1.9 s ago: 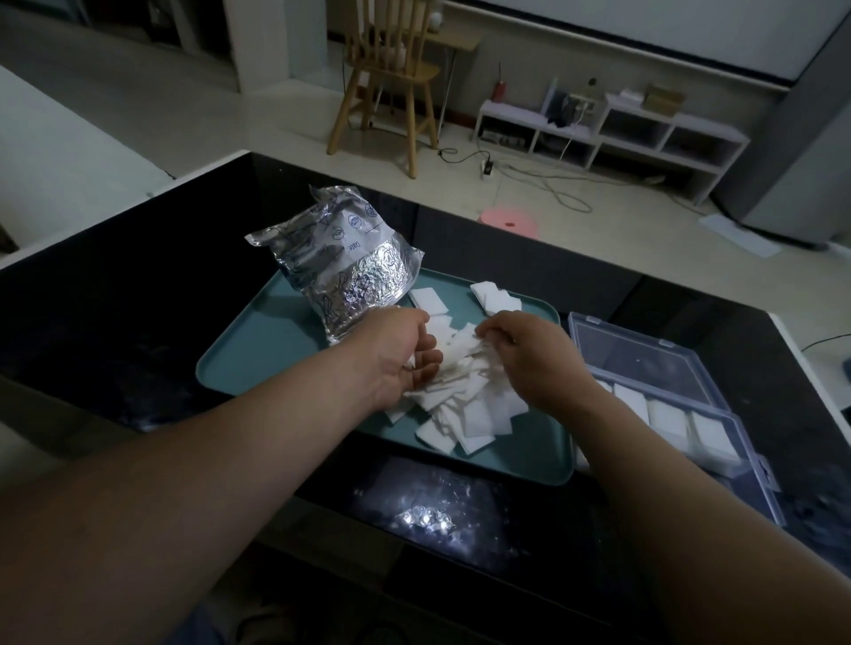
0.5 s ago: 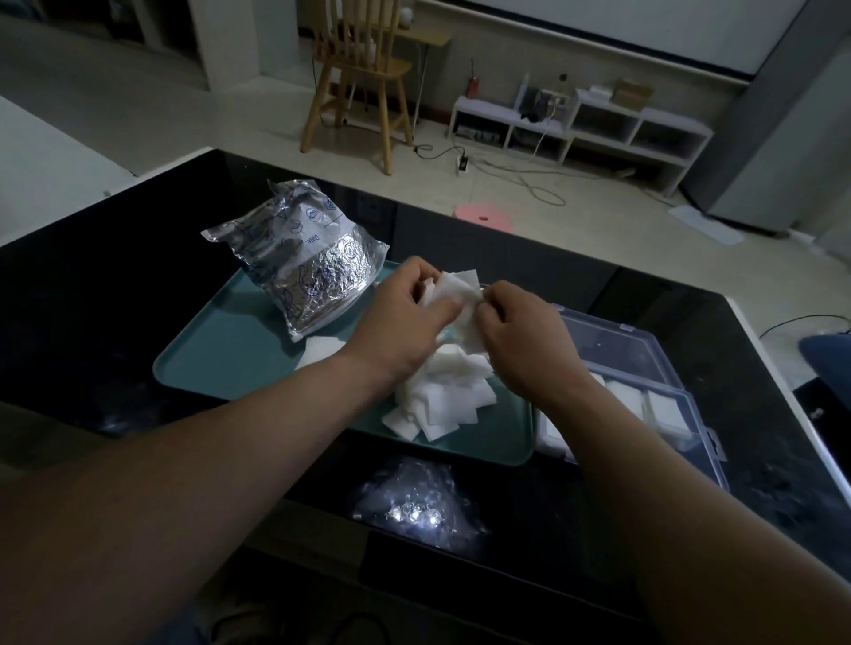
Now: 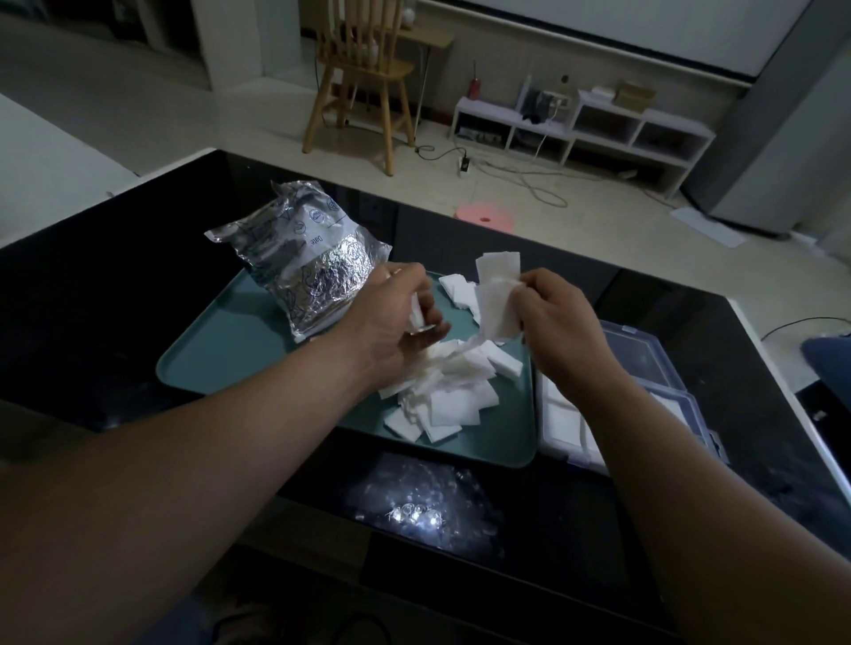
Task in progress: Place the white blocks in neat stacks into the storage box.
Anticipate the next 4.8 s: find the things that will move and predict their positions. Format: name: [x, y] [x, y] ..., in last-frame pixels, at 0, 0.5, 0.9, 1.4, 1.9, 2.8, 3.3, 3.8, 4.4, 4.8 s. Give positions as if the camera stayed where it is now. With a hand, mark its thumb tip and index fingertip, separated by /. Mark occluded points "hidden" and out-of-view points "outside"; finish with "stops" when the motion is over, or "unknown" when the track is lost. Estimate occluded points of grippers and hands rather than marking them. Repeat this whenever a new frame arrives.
stack of white pads: [416, 314] [435, 326] [416, 330] [451, 334] [428, 319] [469, 346] [482, 365] [480, 373] [477, 367] [487, 347]
left hand: [433, 286]/[427, 277] [474, 283]/[464, 294] [443, 291]/[435, 295] [470, 301]/[476, 311] [448, 325]/[448, 297] [480, 292]/[519, 320] [505, 302]/[547, 342] [503, 301]/[542, 357] [501, 287]/[517, 345] [473, 304]/[520, 334]
right hand: [518, 287]/[506, 292] [482, 321]/[463, 330] [487, 310]/[473, 303] [475, 322]/[466, 312] [506, 324]/[509, 332] [464, 374]/[492, 343] [470, 402]/[498, 357] [454, 407]/[489, 362] [452, 402]/[483, 357] [508, 337]/[509, 350]

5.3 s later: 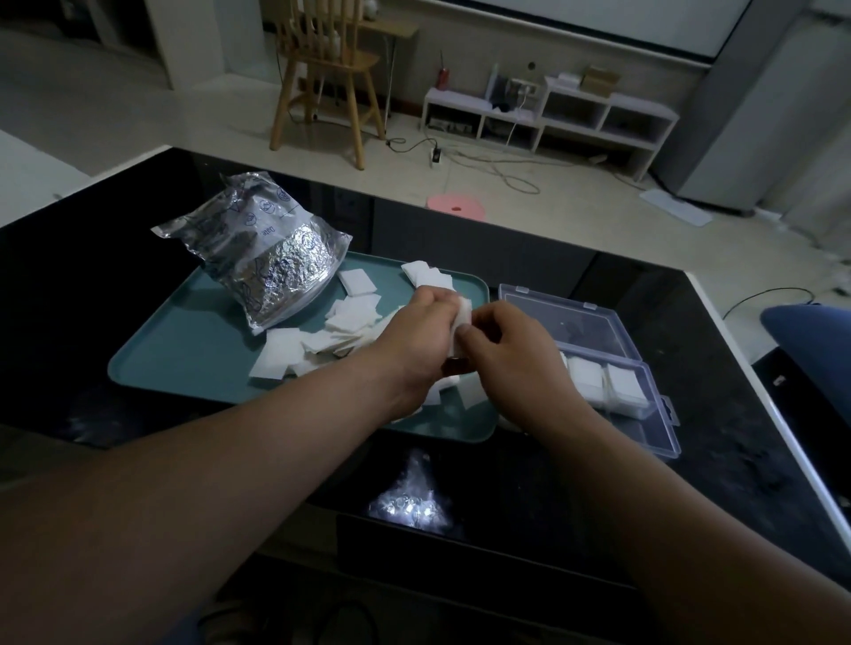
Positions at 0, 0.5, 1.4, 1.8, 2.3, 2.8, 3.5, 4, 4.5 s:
stack of white pads: [460, 326] [625, 329] [601, 419] [601, 422] [600, 430] hidden hidden hidden hidden
left hand: [451, 304]/[466, 303] [536, 332]/[547, 305] [578, 428]/[575, 413] [583, 428]/[581, 408] [582, 451]/[591, 418] [456, 334]/[457, 338] [364, 316]/[375, 285] [406, 342]/[428, 294] [428, 304]/[423, 321]
right hand: [464, 321]/[463, 332] [627, 334]/[629, 326] [611, 411]/[618, 395] [620, 414]/[624, 396] [608, 406]/[592, 407] [481, 317]/[468, 322] [457, 318]/[448, 295] [480, 383]/[469, 375] [467, 306]/[464, 317]

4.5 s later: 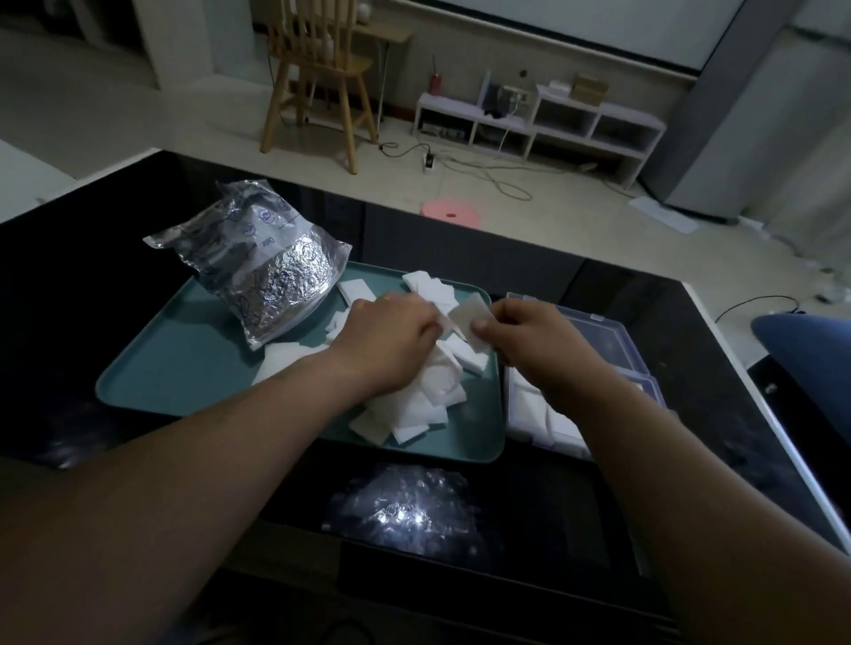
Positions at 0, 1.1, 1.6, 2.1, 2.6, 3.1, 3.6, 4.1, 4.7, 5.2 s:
stack of white pads: hidden [364, 310] [377, 317] [375, 337] [375, 299] [400, 316] [404, 329] [411, 332] [410, 326] [395, 336]
left hand: [436, 319]/[430, 336] [383, 281]/[387, 295] [384, 296]/[405, 293] [390, 308]/[401, 282] [402, 321]/[414, 292] [424, 294]/[420, 300] [401, 299]/[420, 302] [425, 294]/[448, 294] [410, 302]/[434, 300] [412, 272]/[441, 310]
right hand: [476, 322]/[473, 332] [452, 352]/[454, 357] [442, 330]/[444, 312] [465, 349]/[451, 350] [478, 305]/[468, 322] [422, 310]/[423, 340] [424, 320]/[418, 337] [432, 302]/[440, 324] [437, 318]/[449, 328] [387, 363]/[404, 332]

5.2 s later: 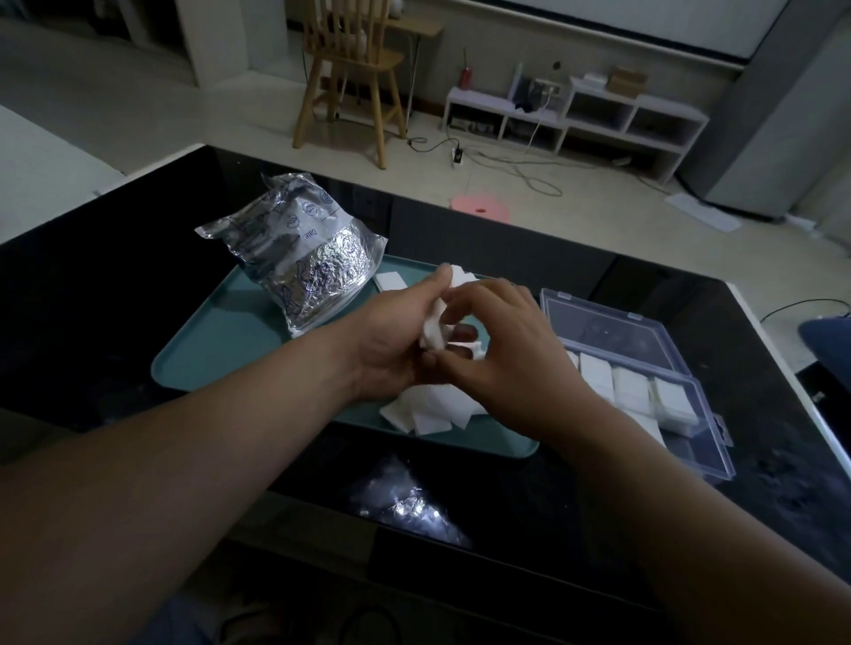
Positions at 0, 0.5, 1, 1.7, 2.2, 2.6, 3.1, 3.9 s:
stack of white pads: [435, 327] [441, 331] [427, 323] [445, 306] [443, 319] [432, 334] [432, 322] [382, 305]
left hand: [453, 264]/[479, 303] [450, 262]/[482, 313] [451, 280]/[461, 297] [483, 289]/[475, 291] [467, 304]/[463, 305] [469, 274]/[475, 290] [446, 282]/[447, 282] [402, 277]/[406, 269]
right hand: [427, 354]/[444, 324] [420, 364]/[446, 327] [499, 368]/[499, 342] [470, 295]/[467, 310] [473, 302]/[457, 336] [447, 320]/[449, 334] [483, 297]/[479, 288] [474, 344]/[473, 348]

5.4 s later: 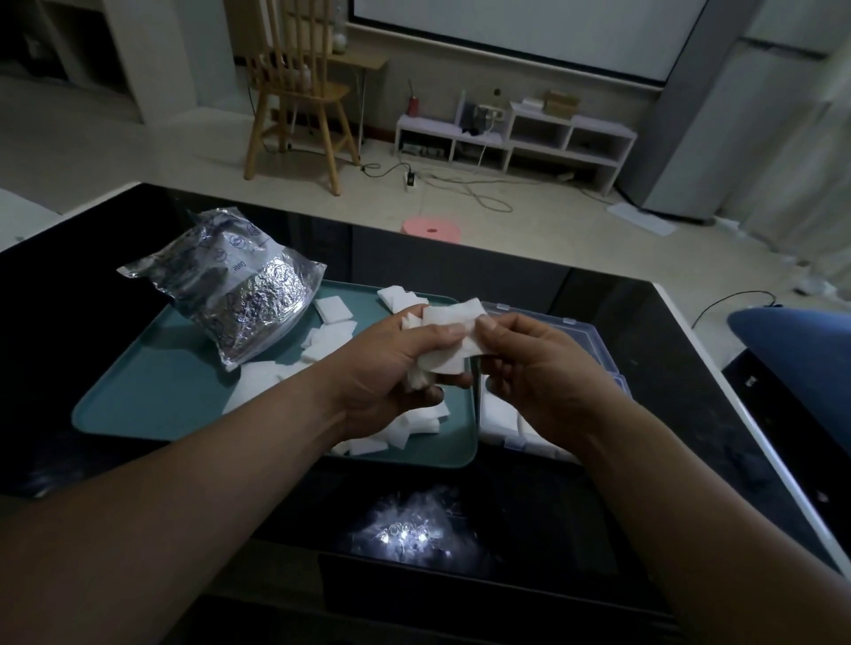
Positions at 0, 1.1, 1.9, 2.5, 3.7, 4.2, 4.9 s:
stack of white pads: [436, 343] [423, 371] [471, 385] [547, 392] [636, 420] [624, 431] [628, 449]
left hand: [465, 330]/[467, 325] [455, 310]/[481, 348] [488, 308]/[533, 362] [536, 324]/[601, 372] [592, 434]/[596, 437] [596, 434]/[586, 433] [610, 430]/[605, 422]
right hand: [480, 325]/[478, 336] [411, 400]/[436, 353] [452, 410]/[471, 366] [518, 424]/[541, 380] [640, 415]/[650, 416] [623, 424]/[635, 423] [623, 428]/[620, 417]

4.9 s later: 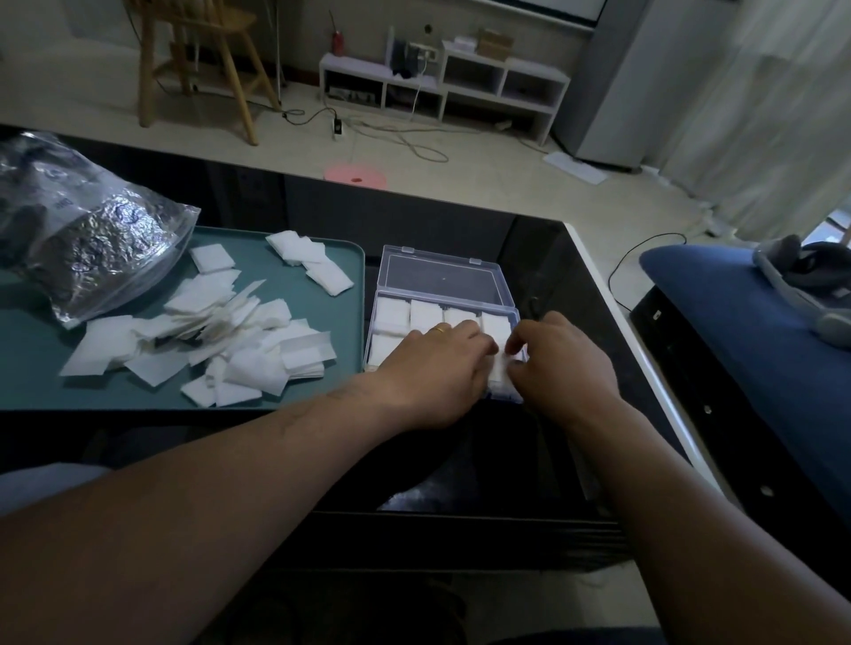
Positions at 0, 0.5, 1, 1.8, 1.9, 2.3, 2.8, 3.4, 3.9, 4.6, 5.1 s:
stack of white pads: [503, 374] [497, 371] [490, 368] [477, 362] stops
stack of white pads: hidden hidden hidden [220, 321] [225, 315] [237, 312] [224, 289] [198, 286] [196, 281] [200, 286] [203, 289]
left hand: [490, 358]/[490, 353] [497, 372]/[492, 354] [264, 263]/[279, 261] [214, 338]/[216, 302] [219, 335]/[221, 303] [229, 323]/[215, 314] [212, 284]/[204, 286] [199, 246]/[223, 251] [205, 251]/[227, 243] [198, 234]/[213, 253] [191, 244]/[248, 272]
right hand: [509, 357]/[507, 347] [507, 341]/[498, 339] [327, 289]/[323, 295] [243, 317]/[236, 306] [248, 316]/[246, 311] [255, 316]/[256, 315] [233, 295]/[247, 285] [202, 285]/[208, 285] [185, 311]/[217, 287] [250, 249]/[245, 243] [223, 271]/[226, 298]

